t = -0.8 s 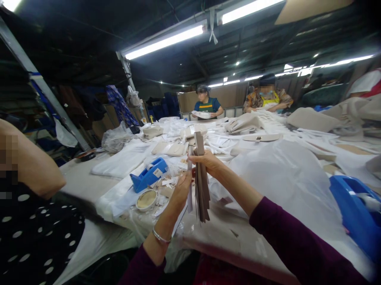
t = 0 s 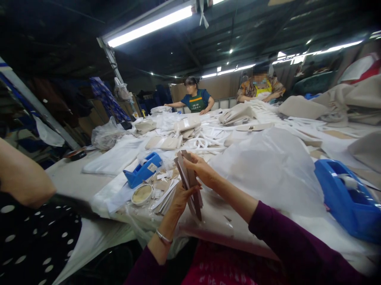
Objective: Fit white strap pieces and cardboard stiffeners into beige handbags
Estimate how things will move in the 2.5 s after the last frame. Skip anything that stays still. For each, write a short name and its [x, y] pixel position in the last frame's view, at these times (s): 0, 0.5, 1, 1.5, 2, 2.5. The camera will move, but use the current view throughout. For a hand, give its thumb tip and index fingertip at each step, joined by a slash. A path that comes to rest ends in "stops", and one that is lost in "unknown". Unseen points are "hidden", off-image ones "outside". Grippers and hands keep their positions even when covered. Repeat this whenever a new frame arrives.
bundle of long cardboard strips: [190, 184] [189, 185] [184, 182] [177, 178] [152, 173] [159, 175]
left hand: [200, 187]/[197, 183] [196, 182]/[196, 184] [186, 174]/[187, 177] [177, 168]/[178, 171] [147, 160]/[152, 165] [177, 168]/[174, 170]
right hand: [184, 162]/[180, 158] [196, 170]/[195, 170] [199, 209]/[196, 196] [199, 199]/[196, 198] [195, 196]/[193, 197] [227, 198]/[220, 179]

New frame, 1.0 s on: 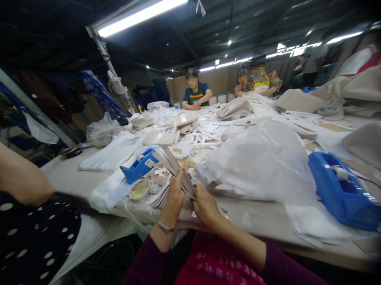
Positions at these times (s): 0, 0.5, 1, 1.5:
bundle of long cardboard strips: [180, 176] [173, 172] [148, 167] [154, 169]
left hand: [182, 168]/[184, 171] [173, 162]/[175, 165] [142, 155]/[147, 160] [172, 162]/[169, 164]
right hand: [195, 202]/[192, 189] [195, 192]/[193, 191] [192, 189]/[190, 190] [221, 189]/[213, 171]

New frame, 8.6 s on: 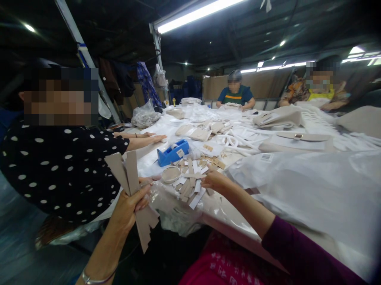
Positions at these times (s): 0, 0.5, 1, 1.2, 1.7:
bundle of long cardboard strips: [135, 197] [168, 213] [153, 215] [181, 210] [307, 227]
left hand: [151, 188]/[150, 184] [184, 197]/[182, 197] [166, 187]/[171, 191] [190, 189]/[191, 197] [301, 215]/[296, 205]
right hand: [201, 178]/[201, 166] [189, 212]/[189, 183] [172, 243]/[167, 237] [189, 218]/[190, 190] [313, 267]/[293, 243]

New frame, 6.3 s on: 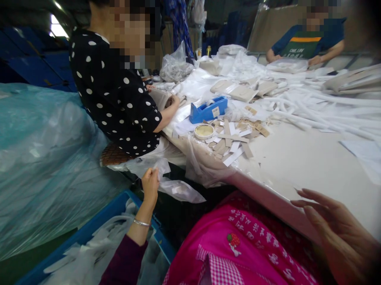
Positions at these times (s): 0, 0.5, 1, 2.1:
large translucent plastic bag: [170, 184] [177, 197] [180, 198] hidden
left hand: [158, 172]/[154, 179] [177, 194]/[176, 197] [181, 188]/[176, 191] [196, 173]/[195, 177]

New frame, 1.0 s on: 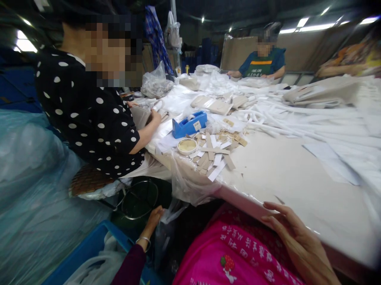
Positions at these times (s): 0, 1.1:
left hand: [168, 210]/[164, 215] [183, 192]/[182, 196]
right hand: [272, 221]/[268, 207] [268, 195]/[259, 196]

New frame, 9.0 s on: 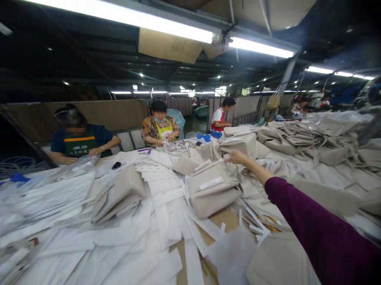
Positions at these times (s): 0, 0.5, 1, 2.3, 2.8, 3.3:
beige handbag with zipper: [213, 188] [46, 192] hidden hidden hidden hidden

